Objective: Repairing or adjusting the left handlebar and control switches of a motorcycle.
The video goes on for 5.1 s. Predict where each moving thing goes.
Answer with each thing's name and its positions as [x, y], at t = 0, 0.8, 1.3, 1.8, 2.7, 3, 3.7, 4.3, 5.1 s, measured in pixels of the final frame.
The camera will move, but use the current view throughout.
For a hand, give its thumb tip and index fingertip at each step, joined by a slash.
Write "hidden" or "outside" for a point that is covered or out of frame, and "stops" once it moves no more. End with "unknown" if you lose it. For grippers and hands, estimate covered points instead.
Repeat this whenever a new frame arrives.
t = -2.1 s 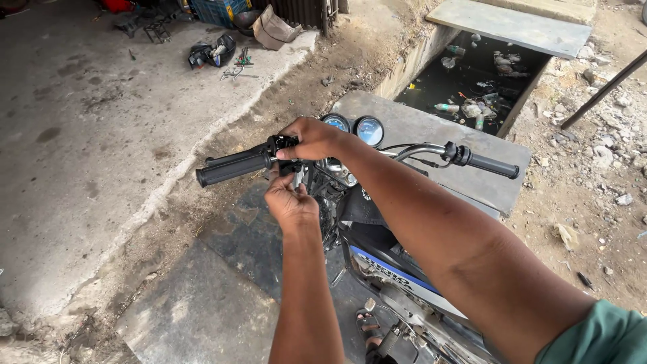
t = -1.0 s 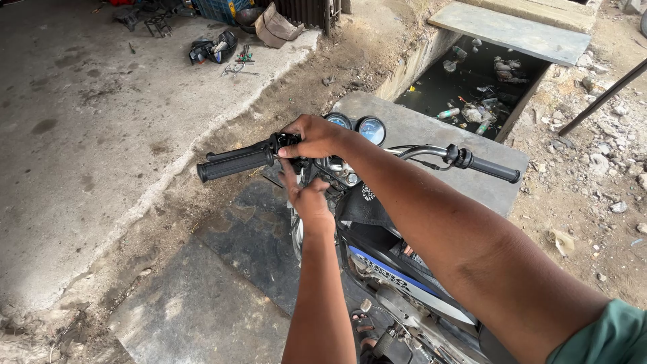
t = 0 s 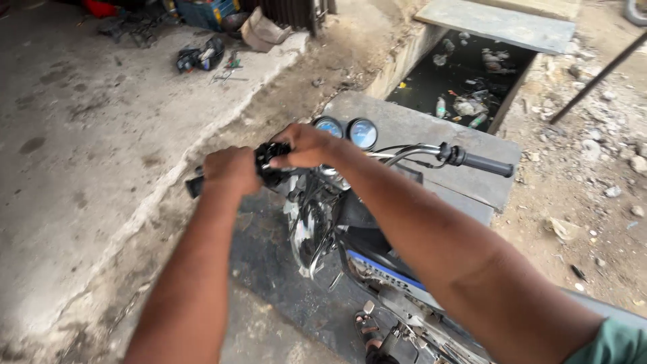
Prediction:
black rubber handlebar grip: [222, 178] [231, 194] [227, 178] stops
black control switch housing: [271, 160] [279, 167] [282, 156] [287, 157] stops
left hand: [250, 184]/[243, 167] [255, 201]/[250, 194] [302, 192]/[300, 182] [294, 179]/[269, 163] [317, 185]/[279, 170] [306, 181]/[272, 168] [315, 171]/[282, 162] [309, 171]/[273, 170] [297, 176]/[274, 160]
right hand: [273, 164]/[271, 151] [281, 176]/[273, 158] [281, 164]/[279, 146] [285, 163]/[278, 147] [286, 165]/[281, 150] [283, 156]/[281, 145] [284, 159]/[283, 141] [284, 159]/[282, 148] [287, 163]/[283, 149]

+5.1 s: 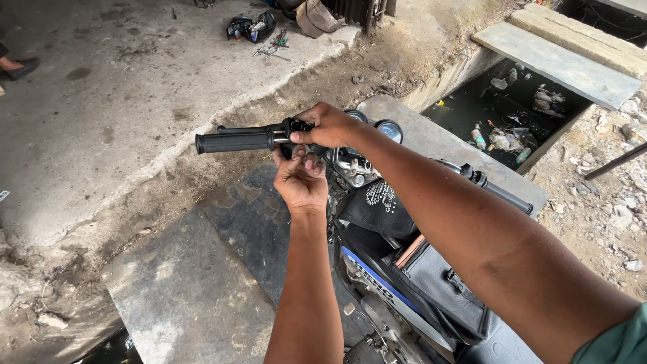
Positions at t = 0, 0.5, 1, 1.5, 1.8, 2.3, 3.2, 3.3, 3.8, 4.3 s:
left hand: [296, 155]/[280, 136] [320, 157]/[284, 142] [287, 154]/[271, 134] [320, 155]/[294, 143] [304, 152]/[290, 134] [293, 154]/[273, 133] [309, 163]/[282, 144] [297, 163]/[280, 146] [279, 162]/[263, 160] [282, 153]/[281, 148]

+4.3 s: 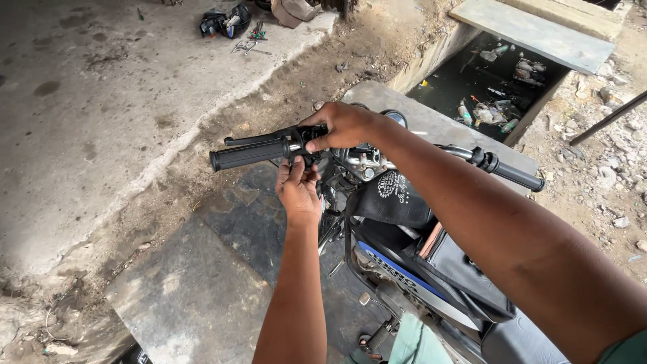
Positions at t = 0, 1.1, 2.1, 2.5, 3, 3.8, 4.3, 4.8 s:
black rubber handlebar grip: [249, 155] [249, 155] [240, 156] [253, 155] [248, 171] [221, 176] [226, 167] [231, 163]
black control switch housing: [312, 140] [308, 137] [305, 139] [310, 137] [308, 148] [300, 149] [302, 143] [306, 149]
left hand: [298, 157]/[296, 153] [321, 160]/[290, 147] [274, 167]/[267, 148] [284, 176]/[275, 170] [263, 184]/[265, 176] [239, 172]/[246, 158] [222, 184]/[223, 176] [308, 188]/[280, 161]
right hand: [309, 153]/[299, 130] [303, 144]/[299, 127] [300, 147]/[295, 131] [308, 147]/[305, 129] [305, 162]/[295, 143] [297, 160]/[289, 142] [296, 155]/[292, 138] [302, 155]/[297, 140]

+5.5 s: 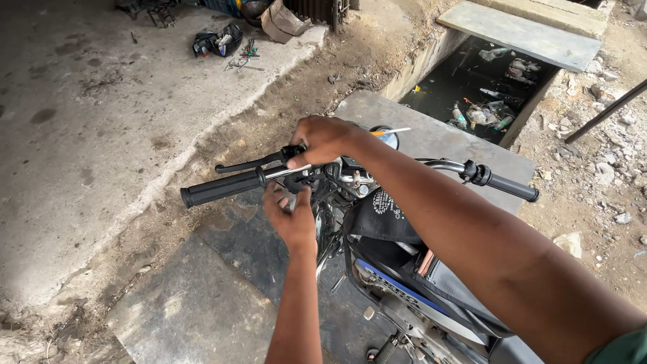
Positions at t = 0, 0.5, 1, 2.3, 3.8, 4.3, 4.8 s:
black control switch housing: [296, 167] [295, 207] [318, 198] [329, 200] [298, 127] [297, 125] [293, 130]
orange-handled screwdriver: [384, 132] [376, 200] [395, 205] [397, 215] [406, 143] [397, 136] [393, 135]
left hand: [305, 191]/[279, 182] [300, 216]/[292, 214] [326, 208]/[327, 210] [321, 178]/[292, 159] [276, 154]/[276, 155] [260, 162]/[264, 165] [279, 155]/[282, 160]
right hand: [290, 169]/[296, 149] [305, 196]/[307, 194] [325, 235]/[336, 214] [334, 223]/[344, 216] [287, 133]/[322, 120] [284, 140]/[311, 120] [283, 146]/[309, 122]

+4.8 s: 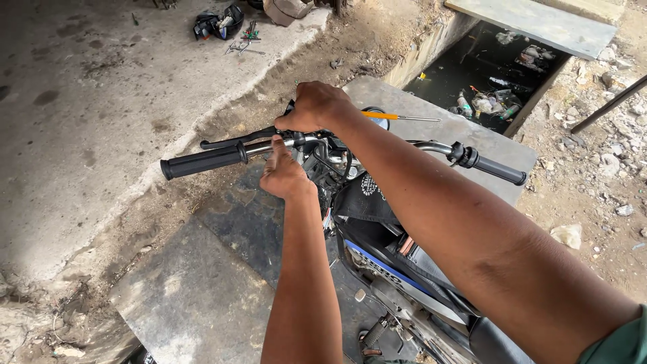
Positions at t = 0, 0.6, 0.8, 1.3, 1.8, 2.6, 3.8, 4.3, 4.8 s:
left hand: [275, 136]/[279, 142] [281, 137]/[283, 142] [275, 141]/[274, 142] [261, 148]/[259, 150] [247, 146]/[252, 148] [247, 146]/[278, 150] [253, 147]/[275, 151] [256, 146]/[266, 151] [264, 138]/[281, 160]
right hand: [278, 126]/[306, 102] [278, 126]/[307, 109] [279, 125]/[308, 109] [280, 127]/[308, 109] [277, 127]/[307, 104] [278, 126]/[308, 105] [281, 124]/[312, 101] [281, 125]/[314, 105] [285, 123]/[319, 107]

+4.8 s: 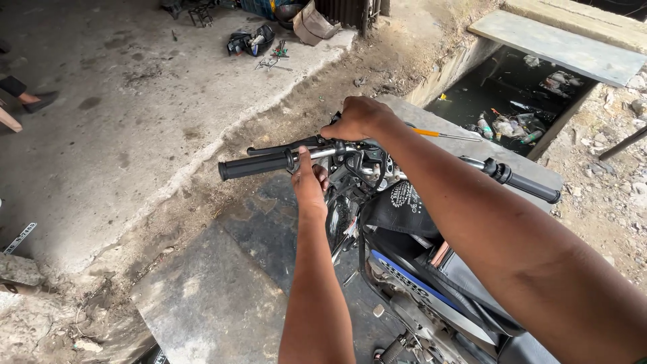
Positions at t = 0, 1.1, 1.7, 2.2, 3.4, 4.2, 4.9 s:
black control switch housing: [335, 120] [335, 121] [335, 120] [337, 121] [334, 121] [349, 162] [333, 180]
orange-handled screwdriver: [436, 134] [436, 134] [436, 133] [437, 133] [435, 132] [457, 157] [417, 166]
left hand: [301, 147]/[315, 169] [305, 148]/[310, 156] [303, 145]/[333, 158] [307, 147]/[310, 154] [306, 145]/[333, 158] [336, 179]/[348, 184] [312, 176]/[324, 170]
right hand: [323, 134]/[353, 121] [324, 137]/[350, 114] [323, 136]/[351, 114] [324, 137]/[351, 116] [325, 138]/[351, 123] [347, 178]/[362, 169] [343, 208]/[349, 175]

